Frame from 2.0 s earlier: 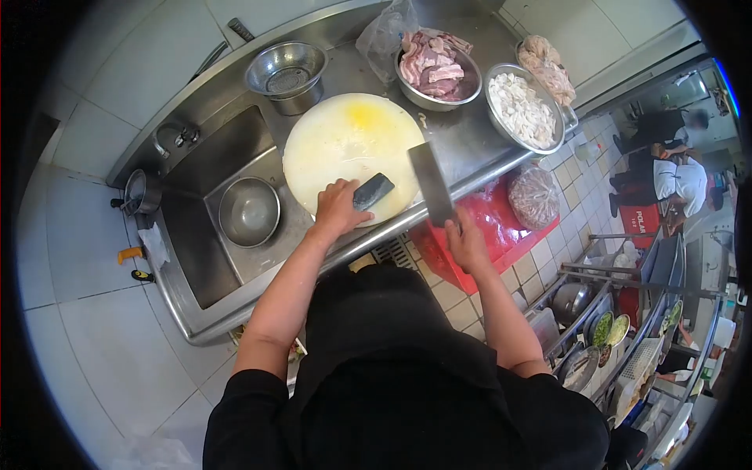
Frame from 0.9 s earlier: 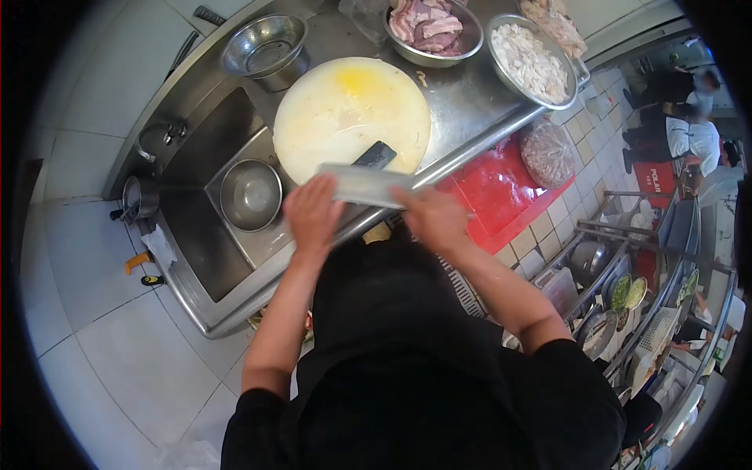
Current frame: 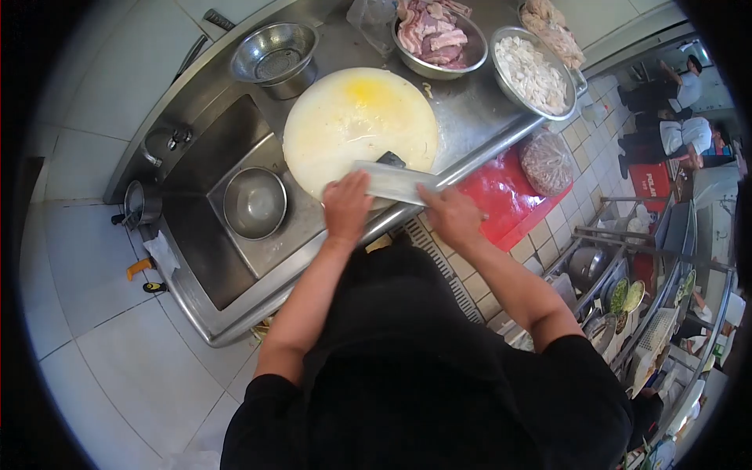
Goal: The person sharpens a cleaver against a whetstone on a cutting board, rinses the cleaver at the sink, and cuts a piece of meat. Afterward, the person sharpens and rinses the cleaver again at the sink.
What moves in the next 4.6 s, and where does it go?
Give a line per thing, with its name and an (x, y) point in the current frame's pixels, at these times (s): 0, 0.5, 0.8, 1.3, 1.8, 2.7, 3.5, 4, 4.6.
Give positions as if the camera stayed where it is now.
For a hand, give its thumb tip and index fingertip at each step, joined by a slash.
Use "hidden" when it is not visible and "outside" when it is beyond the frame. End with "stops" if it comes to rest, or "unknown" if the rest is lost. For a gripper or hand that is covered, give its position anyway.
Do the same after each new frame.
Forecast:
steel cleaver: (397, 183) (375, 165) (394, 186) (395, 198) (399, 206) (395, 132) (455, 165) (459, 171) (440, 183)
dark rectangular whetstone: (384, 167) (384, 167) (384, 167) (384, 167) (384, 167) (384, 167) (382, 184) stops
left hand: (370, 197)/(369, 176) (368, 166)/(354, 138) (387, 187)/(374, 161) (390, 204)/(373, 168) (395, 223)/(379, 178) (393, 148)/(379, 110) (380, 206)/(372, 173) (387, 215)/(403, 199) (286, 162)/(273, 158)
right hand: (435, 206)/(420, 188) (398, 201)/(404, 198) (408, 212)/(416, 204) (404, 221)/(415, 214) (408, 232)/(417, 222) (402, 161)/(420, 162) (461, 190)/(466, 185) (463, 199)/(461, 201) (453, 210)/(451, 207)

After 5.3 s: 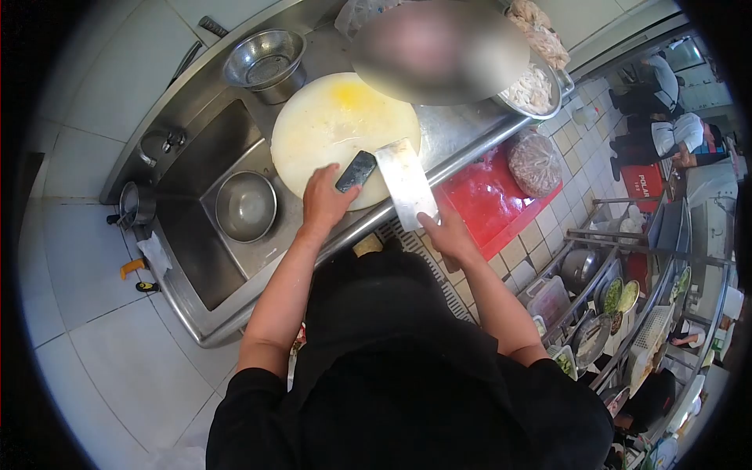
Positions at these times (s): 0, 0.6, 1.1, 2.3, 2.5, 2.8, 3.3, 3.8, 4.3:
steel cleaver: (408, 187) (369, 132) (370, 134) (370, 143) (383, 208) (365, 133) (367, 134) (370, 145) (379, 170)
left hand: (357, 191)/(342, 173) (367, 138)/(353, 103) (370, 139)/(351, 107) (373, 145)/(352, 113) (387, 214)/(359, 175) (367, 137)/(346, 106) (368, 137)/(346, 106) (370, 151)/(348, 118) (377, 178)/(353, 141)
right hand: (421, 215)/(423, 212) (377, 157)/(397, 159) (377, 157)/(397, 159) (377, 163)/(397, 165) (393, 234)/(406, 226) (373, 157)/(395, 158) (374, 159)/(396, 160) (380, 169)/(400, 167) (392, 195)/(410, 192)

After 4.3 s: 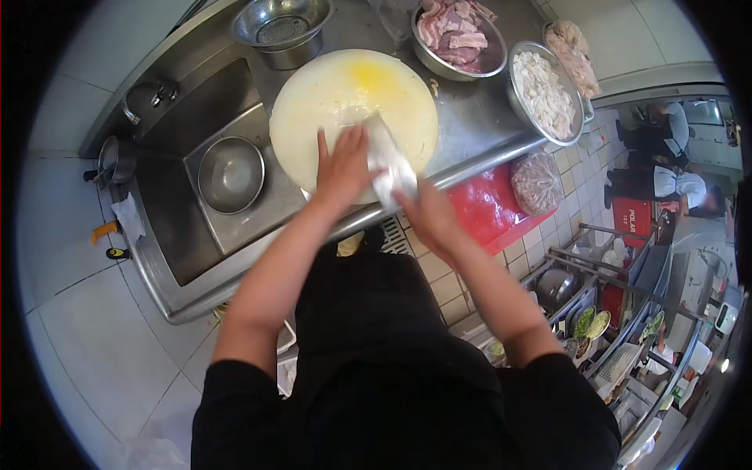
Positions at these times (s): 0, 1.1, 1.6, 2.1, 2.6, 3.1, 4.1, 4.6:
steel cleaver: (387, 163) (445, 165) (403, 184) (389, 127) (390, 148) (388, 171) (393, 210) (390, 180)
dark rectangular whetstone: hidden (367, 107) (367, 171) stops
left hand: (383, 172)/(364, 127) (353, 127)/(349, 103) (366, 184)/(346, 154) (389, 132)/(371, 95) (387, 157)/(369, 113) (381, 184)/(366, 136) (391, 222)/(372, 173) (390, 188)/(368, 141)
right hand: (396, 194)/(414, 192) (446, 194)/(447, 197) (413, 214)/(418, 208) (392, 159)/(410, 163) (398, 175)/(415, 174) (395, 201)/(408, 194) (400, 242)/(413, 233) (394, 210)/(408, 205)

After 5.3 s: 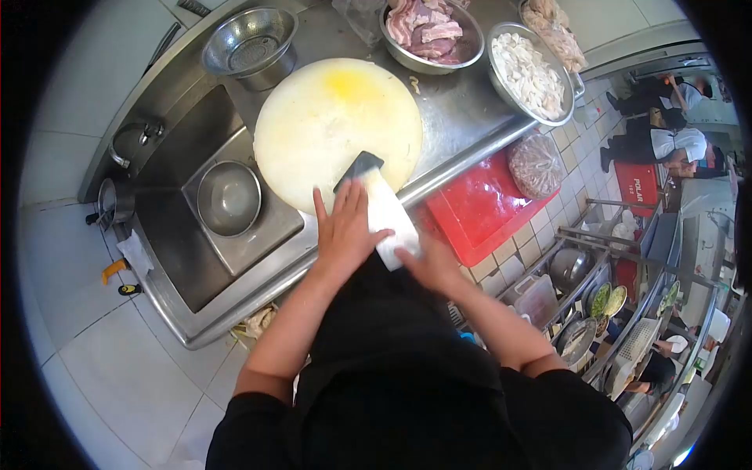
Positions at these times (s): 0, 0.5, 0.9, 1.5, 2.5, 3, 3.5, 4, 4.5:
steel cleaver: (389, 220) (382, 213) (372, 128) (375, 139) (369, 126) (374, 151) (385, 202) (385, 221) (384, 206)
left hand: (389, 231)/(361, 184) (383, 226)/(357, 177) (375, 142)/(354, 99) (377, 155)/(354, 110) (371, 138)/(349, 96) (375, 166)/(350, 122) (384, 215)/(358, 166) (385, 234)/(358, 182) (382, 223)/(357, 172)
right hand: (398, 247)/(409, 230) (392, 242)/(405, 227) (379, 155)/(400, 155) (383, 165)/(404, 166) (377, 151)/(398, 152) (384, 180)/(402, 178) (393, 229)/(403, 216) (396, 247)/(411, 236) (392, 236)/(408, 223)

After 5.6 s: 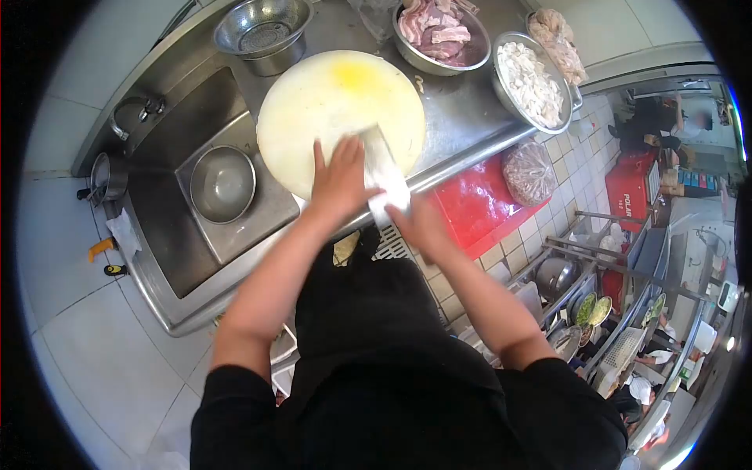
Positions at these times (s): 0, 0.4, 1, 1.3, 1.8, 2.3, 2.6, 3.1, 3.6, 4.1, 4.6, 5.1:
steel cleaver: (382, 177) (375, 120) (377, 128) (385, 205) (385, 211) (381, 185) (376, 92) (396, 164) (293, 216) (345, 183) (391, 133) (495, 221)
dark rectangular whetstone: (358, 164) (358, 164) (358, 164) (358, 164) (358, 164) (358, 164) (358, 164) (358, 164) (358, 164) (358, 164) (307, 197) (156, 267)
left hand: (380, 192)/(359, 143) (374, 130)/(355, 90) (376, 138)/(357, 99) (387, 222)/(360, 169) (387, 228)/(361, 173) (381, 202)/(357, 147) (379, 113)/(356, 65) (381, 174)/(372, 152) (276, 233)/(263, 213) (327, 202)/(316, 184) (329, 199)/(295, 181) (169, 261)/(160, 270)
right hand: (390, 208)/(407, 202) (382, 146)/(403, 148) (382, 154)/(402, 157) (394, 235)/(406, 222) (393, 243)/(407, 229) (388, 215)/(401, 206) (387, 130)/(404, 129) (437, 195)/(434, 178) (347, 221)/(324, 207) (396, 194)/(378, 179) (432, 187)/(427, 162) (491, 256)/(489, 255)

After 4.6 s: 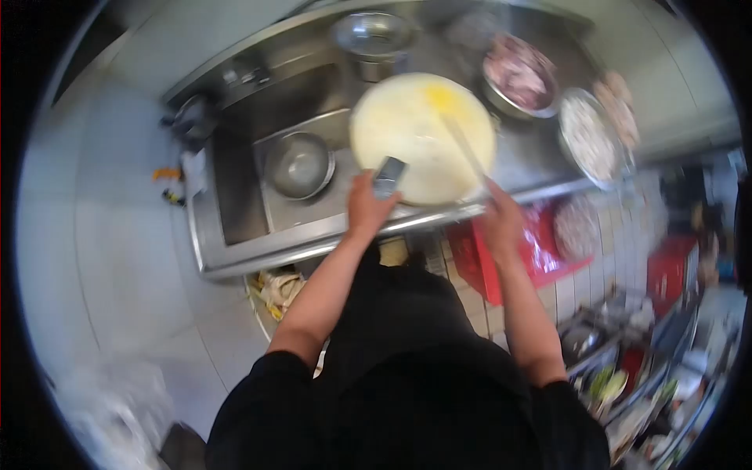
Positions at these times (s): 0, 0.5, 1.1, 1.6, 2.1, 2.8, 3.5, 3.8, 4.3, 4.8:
steel cleaver: (465, 149) (538, 258) (506, 193) (359, 124) (499, 211) (348, 142) (314, 127) (292, 128) (302, 139) (281, 130)
dark rectangular whetstone: (388, 177) (218, 208) (205, 223) stops
left hand: (399, 195)/(374, 172) (228, 210)/(216, 215) (242, 135)/(229, 132) (259, 93)/(261, 88) (251, 82)/(255, 84) (250, 79)/(252, 87) (272, 106)/(275, 111) (268, 133)/(270, 136) (286, 126)/(287, 128) (237, 131)/(237, 136)
right hand: (491, 204)/(490, 180) (527, 290)/(526, 290) (519, 221)/(529, 203) (381, 149)/(383, 128) (503, 243)/(520, 229) (367, 165)/(372, 145) (329, 142)/(337, 126) (295, 136)/(303, 123) (307, 149)/(314, 136) (288, 132)/(300, 135)

